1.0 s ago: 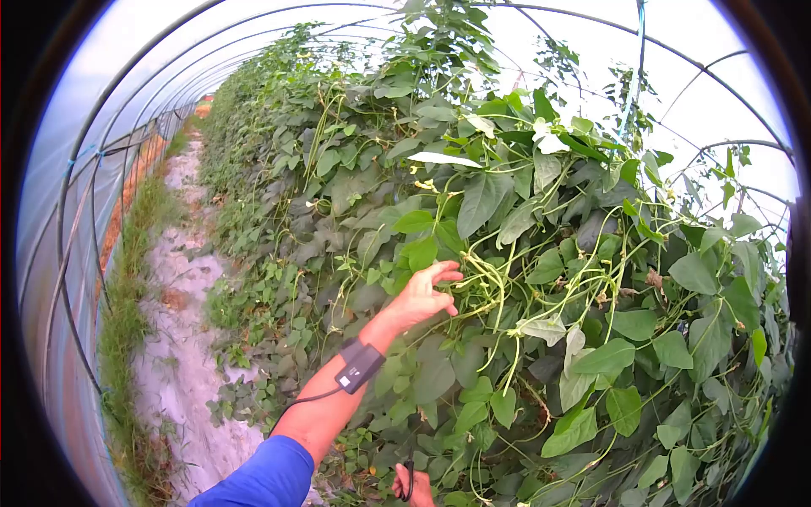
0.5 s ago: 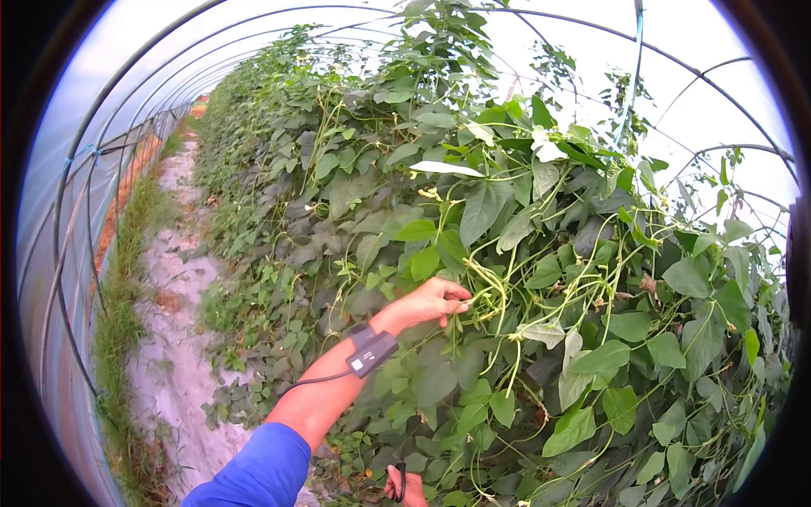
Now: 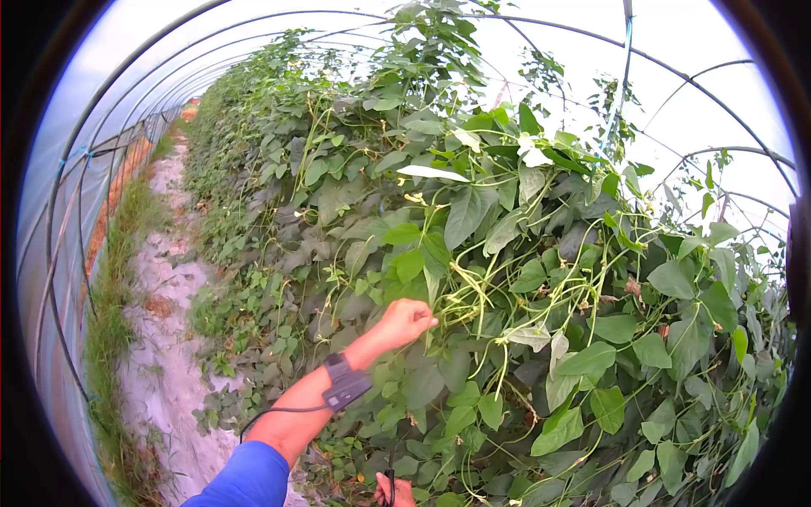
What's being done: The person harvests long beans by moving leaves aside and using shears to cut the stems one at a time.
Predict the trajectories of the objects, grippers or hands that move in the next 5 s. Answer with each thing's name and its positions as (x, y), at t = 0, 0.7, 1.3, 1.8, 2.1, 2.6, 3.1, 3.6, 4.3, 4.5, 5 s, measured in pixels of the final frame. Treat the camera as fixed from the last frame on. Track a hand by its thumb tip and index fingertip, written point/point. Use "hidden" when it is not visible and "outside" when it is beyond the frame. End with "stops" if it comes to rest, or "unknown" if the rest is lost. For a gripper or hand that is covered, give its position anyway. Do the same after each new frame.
black shears: (390, 483) (419, 425) (430, 410) (414, 469) (425, 473) (412, 464) (423, 461) (484, 406) (417, 416) stops
small leafy bean sprig: (436, 319) (399, 387) (381, 418) hidden hidden hidden hidden hidden hidden hidden hidden
bean vine shoot with leaves: (463, 302) (463, 302) (463, 302) (463, 302) (464, 309) (433, 337) (404, 329) (390, 346) (400, 360) (395, 360) (393, 362)
left hand: (436, 320)/(423, 325) (399, 397)/(394, 398) (378, 436)/(374, 427) (452, 345)/(445, 306) (463, 339)/(471, 298) (437, 366)/(438, 346) (411, 352)/(396, 332) (393, 355)/(390, 355) (398, 366)/(399, 375) stops
right hand: (381, 474)/(376, 488) (405, 414)/(403, 428) (417, 399)/(418, 421) (404, 459)/(401, 475) (417, 464)/(412, 479) (401, 456)/(400, 470) (409, 455)/(408, 468) (462, 400)/(456, 410) (402, 409)/(404, 422) (402, 405)/(405, 420) (402, 403)/(409, 426)

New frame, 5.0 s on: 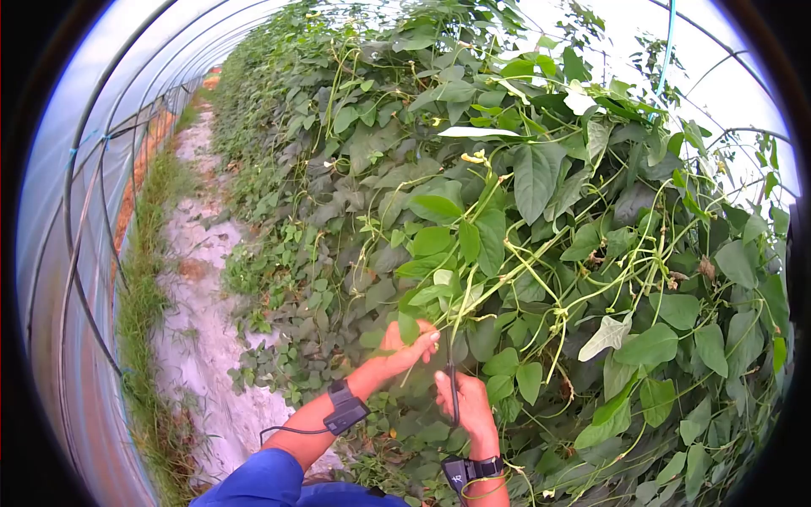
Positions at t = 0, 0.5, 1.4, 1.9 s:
black shears: (452, 385) (455, 371) (436, 366) (405, 435)
bean vine shoot with leaves: (431, 330) (431, 330) (401, 349) (360, 431)
left hand: (436, 334)/(434, 340) (437, 335)/(434, 346) (398, 338)/(405, 351) (370, 434)/(366, 443)
right hand: (438, 373)/(444, 397) (439, 360)/(447, 384) (420, 346)/(420, 371) (392, 423)/(398, 443)

